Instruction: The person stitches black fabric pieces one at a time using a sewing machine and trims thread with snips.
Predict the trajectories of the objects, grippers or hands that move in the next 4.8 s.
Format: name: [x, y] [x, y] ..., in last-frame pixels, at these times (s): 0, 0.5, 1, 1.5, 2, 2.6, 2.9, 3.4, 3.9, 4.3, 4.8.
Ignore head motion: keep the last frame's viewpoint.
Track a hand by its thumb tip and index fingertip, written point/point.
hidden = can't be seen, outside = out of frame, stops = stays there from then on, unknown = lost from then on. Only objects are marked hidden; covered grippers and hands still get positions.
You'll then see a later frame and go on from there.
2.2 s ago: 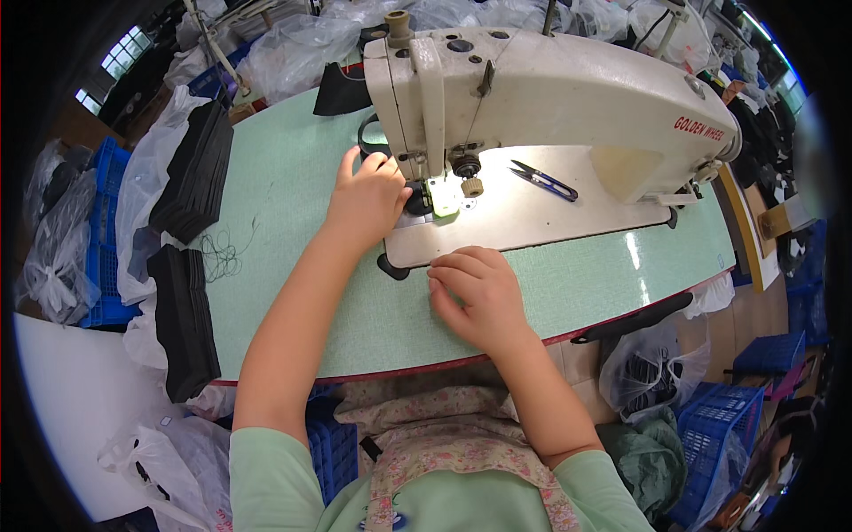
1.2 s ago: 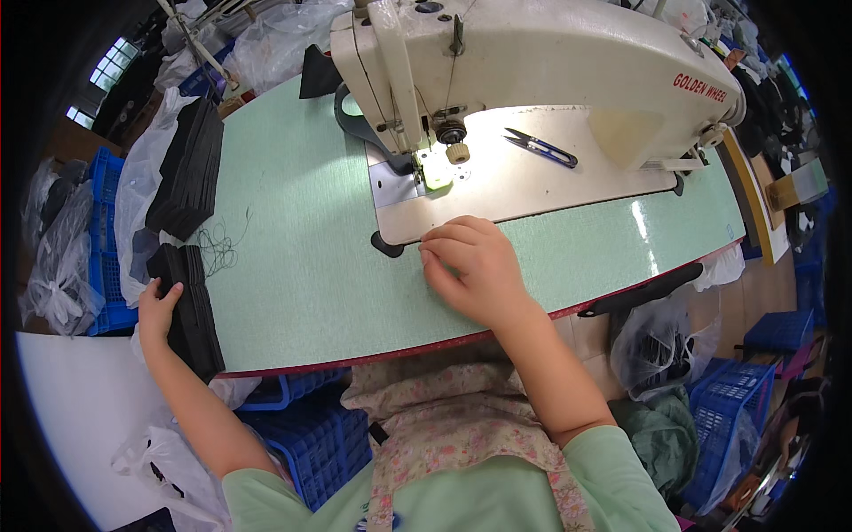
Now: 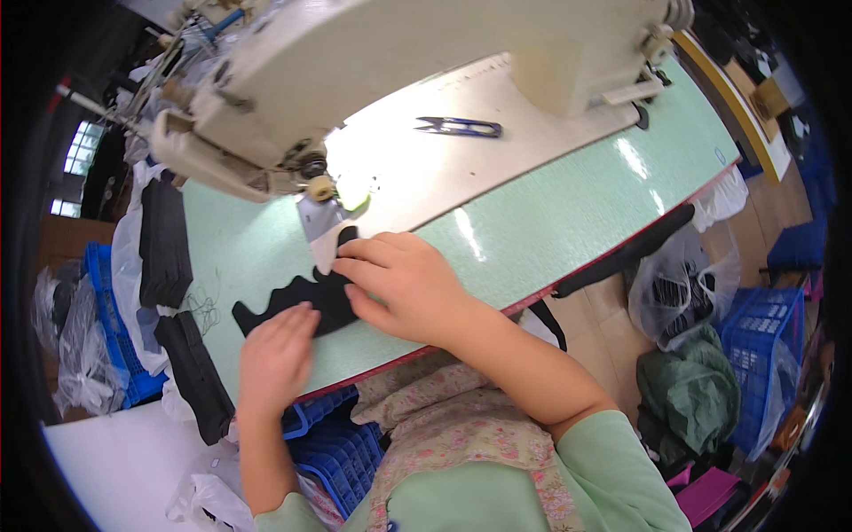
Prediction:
black fabric piece: [304, 298] [239, 331] [235, 331] [231, 313] [230, 267] [257, 227] [250, 237] [229, 245] [249, 240] stops
left hand: [295, 337]/[293, 309] [356, 288]/[342, 238] [364, 272]/[346, 230] [354, 253]/[339, 222] [335, 213]/[326, 191] [276, 230]/[252, 222] [253, 270]/[236, 267] [342, 282]/[329, 246] [359, 263]/[345, 229] [363, 259]/[345, 227] [365, 259]/[347, 225]
right hand: [354, 292]/[345, 276] [371, 283]/[354, 256] [377, 271]/[362, 246] [377, 276]/[361, 261] [376, 278]/[361, 263] [380, 273]/[364, 260] [361, 280]/[350, 264] [375, 280]/[338, 257] [382, 263]/[368, 251] stops

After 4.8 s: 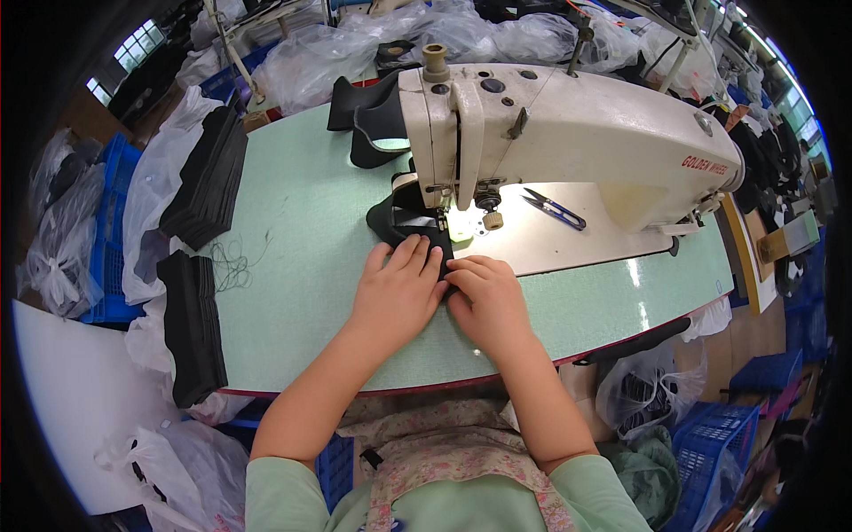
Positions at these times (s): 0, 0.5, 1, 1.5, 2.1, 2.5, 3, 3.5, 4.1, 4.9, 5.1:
black fabric piece: [397, 223] [397, 220] [400, 218] [398, 183] [388, 146] [401, 170] stops
black fabric piece: hidden hidden hidden hidden hidden hidden [177, 275] [321, 303] [385, 342] [372, 317] [367, 315]
left hand: [438, 285]/[434, 250] [439, 282]/[434, 247] [435, 275]/[428, 236] [425, 234]/[423, 207] [415, 212]/[408, 189] [217, 267]/[201, 246] [171, 291]/[159, 280] [368, 330]/[379, 298] [423, 304]/[433, 256] [428, 302]/[429, 258] [431, 305]/[430, 257]
right hand: [454, 294]/[451, 281] [455, 288]/[451, 273] [473, 292]/[465, 287] [467, 306]/[460, 301] [467, 299]/[458, 293] [472, 301]/[462, 299] [465, 301]/[458, 298] [459, 302]/[453, 297] [442, 307]/[439, 285] [455, 303]/[451, 281] [457, 303]/[453, 283]

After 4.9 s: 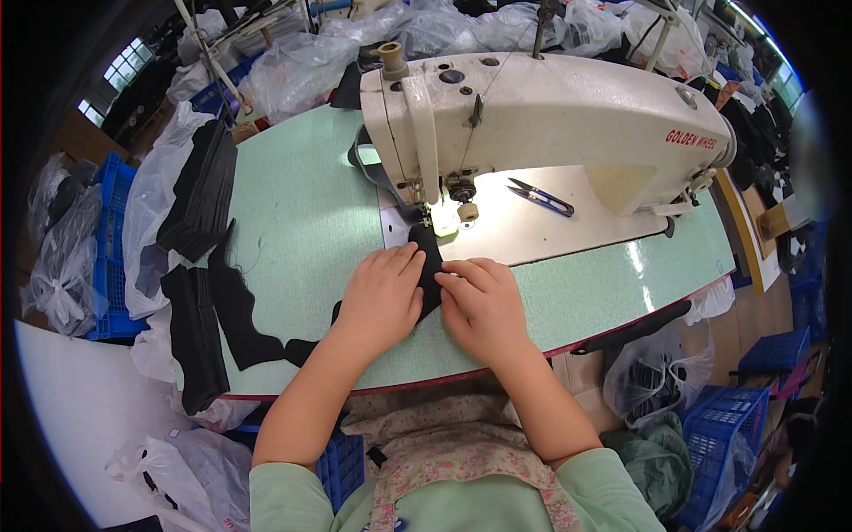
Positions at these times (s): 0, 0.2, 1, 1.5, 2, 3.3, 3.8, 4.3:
black fabric piece: [365, 317] [359, 315] [367, 280] [351, 261] [359, 252] [348, 261] [380, 244] [383, 237]
left hand: [420, 299]/[418, 255] [423, 302]/[419, 254] [413, 269]/[413, 225] [406, 234]/[408, 207] [394, 217]/[384, 204] [273, 288]/[254, 287] [380, 306]/[366, 286] [411, 299]/[414, 264]
right hand: [446, 298]/[440, 277] [447, 298]/[442, 279] [449, 294]/[442, 278] [448, 295]/[442, 280] [438, 298]/[434, 283] [434, 310]/[429, 294] [417, 311]/[396, 286] [436, 300]/[427, 277]

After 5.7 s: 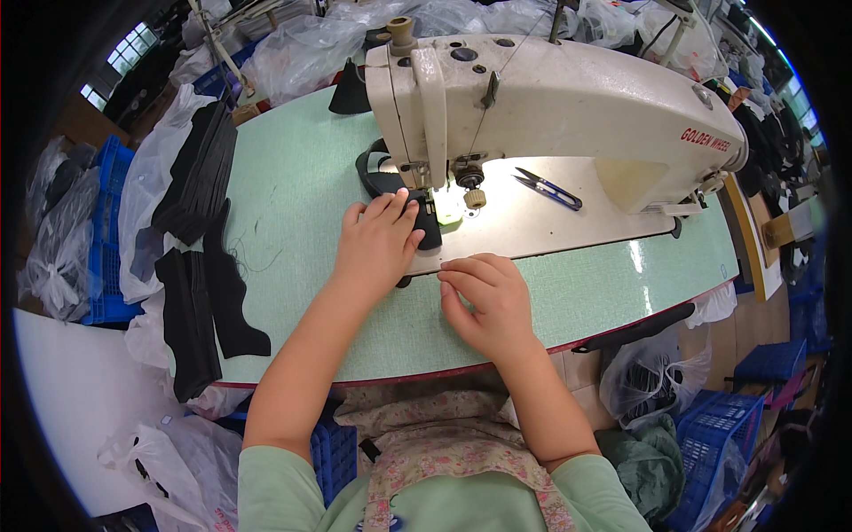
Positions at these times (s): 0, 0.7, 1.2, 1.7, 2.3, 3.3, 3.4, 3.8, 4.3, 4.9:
black fabric piece: [386, 184] [370, 139] [371, 150] stops
black fabric piece: [228, 289] [228, 289] [235, 291] [218, 311] [355, 321] [334, 289] [334, 289] [330, 295] [331, 288] [328, 283]
left hand: [415, 234]/[411, 205] [406, 195]/[396, 185] [235, 263]/[218, 267] [209, 263]/[200, 269] [349, 277]/[346, 271] [417, 262]/[421, 222] [417, 263]/[420, 224] [418, 267]/[421, 226] [422, 260]/[423, 220] [417, 272]/[413, 231]
right hand: [447, 289]/[445, 278] [446, 286]/[445, 277] [447, 284]/[444, 278] [451, 282]/[449, 278] [429, 308]/[423, 279] [435, 290]/[434, 259] [435, 290]/[434, 258] [435, 295]/[432, 264] [436, 289]/[434, 252] [444, 291]/[438, 273]

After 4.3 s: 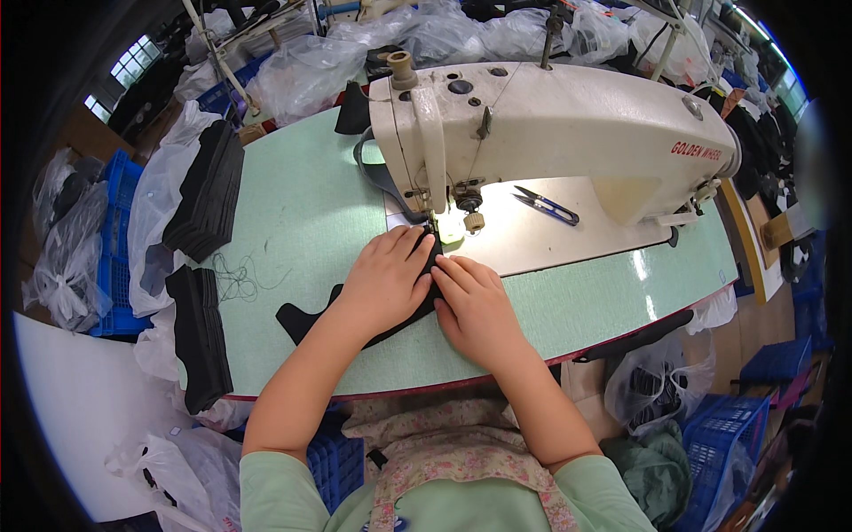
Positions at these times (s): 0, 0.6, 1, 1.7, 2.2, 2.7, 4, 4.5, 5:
black fabric piece: [341, 306] [336, 301] [332, 270] [325, 231] [351, 222] [380, 260] [393, 232] [392, 220] [380, 181]
left hand: [426, 277]/[426, 239] [422, 289]/[417, 250] [415, 258]/[412, 223] [404, 217]/[397, 206] [302, 247]/[279, 257] [390, 304]/[375, 304] [424, 281]/[423, 250] [423, 264]/[416, 233] [415, 225]/[408, 210]
right hand: [440, 305]/[438, 270] [448, 307]/[442, 290] [447, 308]/[441, 292] [449, 306]/[441, 290] [452, 305]/[442, 291] [416, 306]/[413, 290] [457, 291]/[446, 268] [458, 303]/[447, 290] [458, 304]/[446, 290]

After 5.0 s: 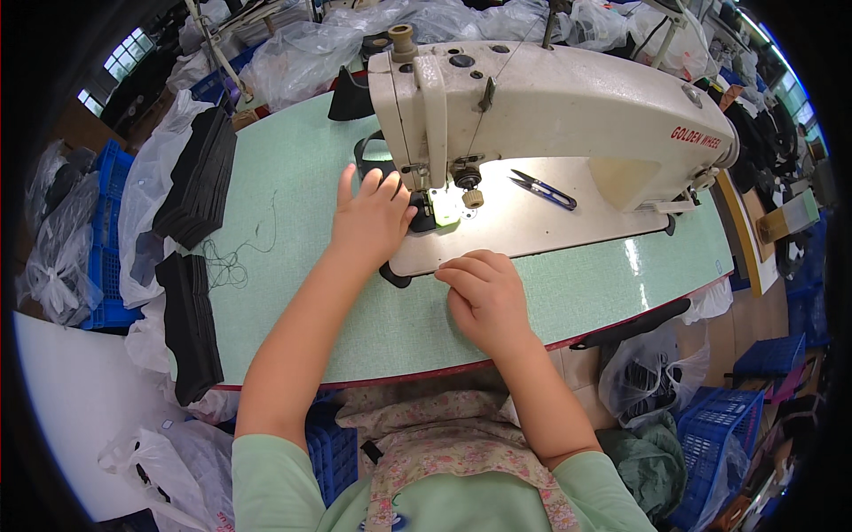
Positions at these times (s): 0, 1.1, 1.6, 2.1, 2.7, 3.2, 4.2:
black fabric piece: hidden [179, 315] [183, 303] [325, 298] [334, 292] [333, 289] [323, 217]
left hand: [411, 208]/[404, 194] [182, 288]/[171, 289] [171, 287]/[162, 254] [409, 296]/[411, 243] [423, 278]/[418, 228] [421, 283]/[415, 241] [404, 213]/[394, 194]
right hand: [455, 288]/[442, 274] [462, 284]/[450, 276] [462, 284]/[448, 274] [430, 295]/[425, 274] [439, 281]/[435, 254] [443, 290]/[436, 266] [446, 288]/[439, 269]

